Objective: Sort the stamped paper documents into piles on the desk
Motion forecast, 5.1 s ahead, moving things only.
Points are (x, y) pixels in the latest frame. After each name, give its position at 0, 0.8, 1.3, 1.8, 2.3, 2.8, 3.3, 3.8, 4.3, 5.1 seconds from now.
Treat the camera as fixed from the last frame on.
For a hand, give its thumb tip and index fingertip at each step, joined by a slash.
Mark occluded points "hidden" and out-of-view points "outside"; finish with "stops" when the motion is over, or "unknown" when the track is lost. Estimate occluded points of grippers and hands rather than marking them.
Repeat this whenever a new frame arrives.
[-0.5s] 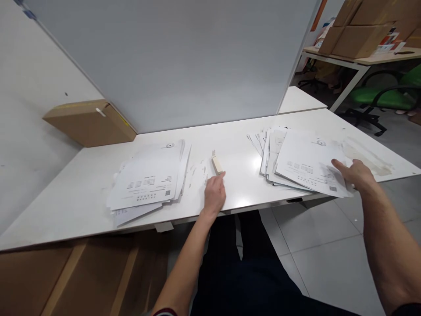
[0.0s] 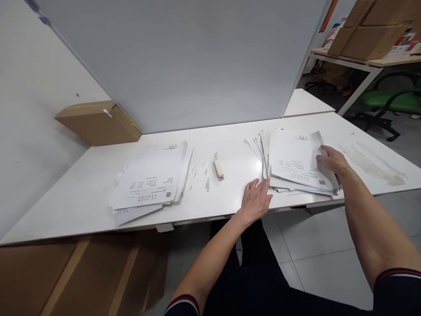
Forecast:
stamped paper sheets: (152, 176) (152, 176) (149, 178) (185, 190) (186, 190) (186, 189) (199, 183) (227, 230) (235, 245) (236, 234)
left hand: (271, 196)/(270, 179) (175, 198)/(168, 194) (162, 198)/(165, 200) (211, 214)/(212, 219) (211, 213)/(210, 215) (212, 213)/(212, 213) (152, 218)/(156, 215) (262, 256)/(266, 258) (194, 234)/(192, 245) (197, 206)/(199, 197)
right hand: (316, 156)/(321, 147) (247, 198)/(244, 195) (227, 204)/(224, 203) (213, 200)/(212, 208) (215, 202)/(216, 212) (216, 202)/(211, 209) (233, 209)/(234, 216) (277, 234)/(260, 240) (264, 238)/(259, 237) (263, 222)/(262, 226)

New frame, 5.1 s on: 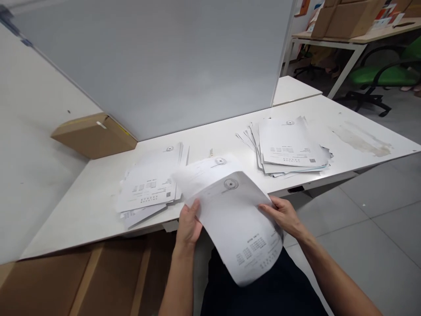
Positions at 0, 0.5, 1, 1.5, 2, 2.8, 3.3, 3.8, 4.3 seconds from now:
stamped paper sheets: (237, 219) (207, 138) (217, 154) (215, 155) (217, 180) (261, 212) (263, 204) (265, 200) (293, 137)
left hand: (198, 199)/(199, 191) (162, 157)/(151, 138) (184, 160)/(181, 150) (181, 179)/(163, 166) (203, 192)/(202, 189) (212, 179)/(210, 171) (211, 179)/(216, 167) (212, 180)/(215, 166) (215, 182)/(217, 171)
right hand: (261, 206)/(261, 210) (245, 156)/(242, 150) (243, 163)/(240, 159) (264, 139)/(264, 147) (251, 162)/(255, 170) (278, 205)/(274, 215) (278, 197)/(277, 208) (284, 196)/(282, 205) (309, 140)/(310, 141)

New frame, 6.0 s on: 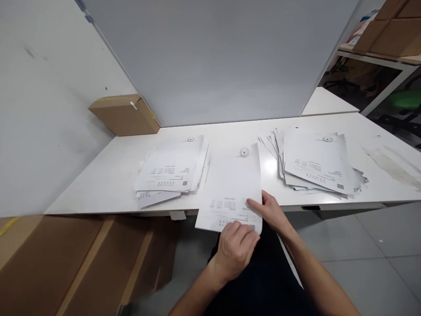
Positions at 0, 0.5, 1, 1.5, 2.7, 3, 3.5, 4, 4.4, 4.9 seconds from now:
stamped paper sheet: (232, 190) (255, 214) (254, 214) (252, 214) (247, 217) (247, 217) (247, 217) (252, 217) stops
stamped paper sheet: (170, 164) (170, 164) (170, 164) (170, 164) (170, 164) (173, 165) (173, 165) (167, 164) (182, 165) (183, 167)
left hand: (254, 238)/(257, 238) (218, 218)/(221, 222) (190, 185)/(185, 183) (189, 188)/(186, 186) (153, 186)/(136, 185) (146, 188)/(139, 189) (144, 188)/(139, 190) (133, 172)/(131, 175) (153, 187)/(154, 186) (209, 194)/(203, 184)
right hand: (249, 199)/(249, 199) (275, 219)/(272, 224) (276, 218)/(270, 220) (275, 219)/(268, 221) (271, 220)/(264, 219) (270, 219)/(264, 222) (269, 220)/(265, 223) (275, 221)/(267, 219) stops

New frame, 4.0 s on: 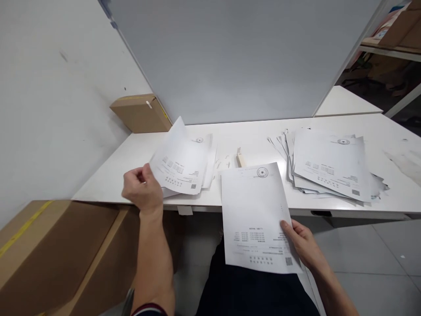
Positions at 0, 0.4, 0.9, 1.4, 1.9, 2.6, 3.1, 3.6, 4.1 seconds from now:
stamped paper sheet: (258, 217) (259, 218) (257, 215) (261, 215) (265, 218) (279, 205) (276, 214) (274, 215) (269, 216)
stamped paper sheet: (179, 160) (192, 162) (192, 163) (201, 162) (227, 181) (250, 204) (248, 206) (268, 215) (270, 215)
blank white paper sheet: hidden hidden hidden hidden hidden hidden hidden (168, 139) (184, 169)
left hand: (147, 167)/(145, 169) (164, 182)/(165, 180) (216, 191)/(210, 181) (189, 168)/(189, 176) (243, 211)/(245, 212) (256, 226)/(257, 224) (267, 212)/(260, 220) (154, 151)/(144, 159) (218, 203)/(215, 215)
right hand: (282, 223)/(273, 221) (284, 222)/(274, 220) (281, 222)/(273, 218) (287, 223)/(276, 221) (286, 221)/(292, 203) (275, 223)/(280, 235) (269, 225)/(286, 242) (296, 220)/(301, 231) (299, 223)/(297, 219)

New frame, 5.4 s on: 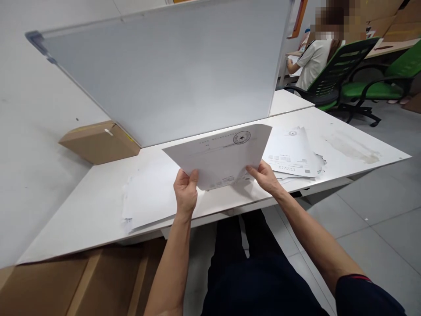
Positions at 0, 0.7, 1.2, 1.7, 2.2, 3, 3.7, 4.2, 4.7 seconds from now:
stamped paper sheet: (219, 158) (221, 181) (220, 180) (222, 182) (260, 202) (262, 206) (293, 152) hidden hidden
stamped paper sheet: (219, 159) (221, 181) (221, 179) (222, 183) (261, 202) (262, 207) (293, 152) (286, 152) (289, 153)
blank white paper sheet: (153, 193) (153, 193) (153, 193) (153, 193) (153, 193) (153, 193) (153, 193) (160, 188) (173, 189)
left hand: (197, 172)/(196, 166) (197, 188)/(198, 184) (200, 190)/(200, 187) (200, 191)/(201, 188) (212, 189)/(212, 185) (211, 185)/(218, 172) (205, 205)/(201, 197) (177, 204)/(179, 200) (179, 210)/(180, 212)
right hand: (248, 167)/(244, 160) (257, 162)/(260, 168) (251, 159)/(257, 165) (248, 164)/(253, 169) (279, 194)/(281, 201) (278, 197)/(273, 200) (311, 159)/(308, 163) (293, 159)/(295, 156) (215, 190)/(211, 196)

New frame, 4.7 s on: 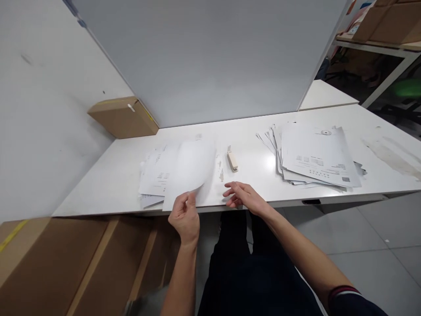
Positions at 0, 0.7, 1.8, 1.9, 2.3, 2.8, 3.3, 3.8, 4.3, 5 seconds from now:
blank white paper sheet: (189, 174) (262, 196) (259, 204) (258, 204) (255, 202) (272, 180) (275, 179) (336, 110) (244, 152) (235, 154)
stamped paper sheet: hidden (177, 170) (193, 164) (194, 168) (200, 173) (241, 207) (245, 205) (236, 141) (240, 153) (234, 157)
left hand: (193, 196)/(194, 198) (195, 202)/(191, 199) (171, 177)/(170, 184) (175, 178)/(174, 185) (209, 194)/(209, 199) (287, 257)/(280, 255) (220, 215)/(221, 212) (203, 161)/(197, 147) (215, 156)/(208, 144) (195, 162)/(164, 139)
right hand: (232, 182)/(225, 188) (282, 199)/(285, 206) (279, 203)/(274, 199) (279, 204)/(273, 199) (277, 202)/(270, 204) (271, 206)/(268, 208) (278, 210)/(272, 210) (280, 161)/(271, 155) (270, 163)/(264, 158) (286, 155)/(278, 158)

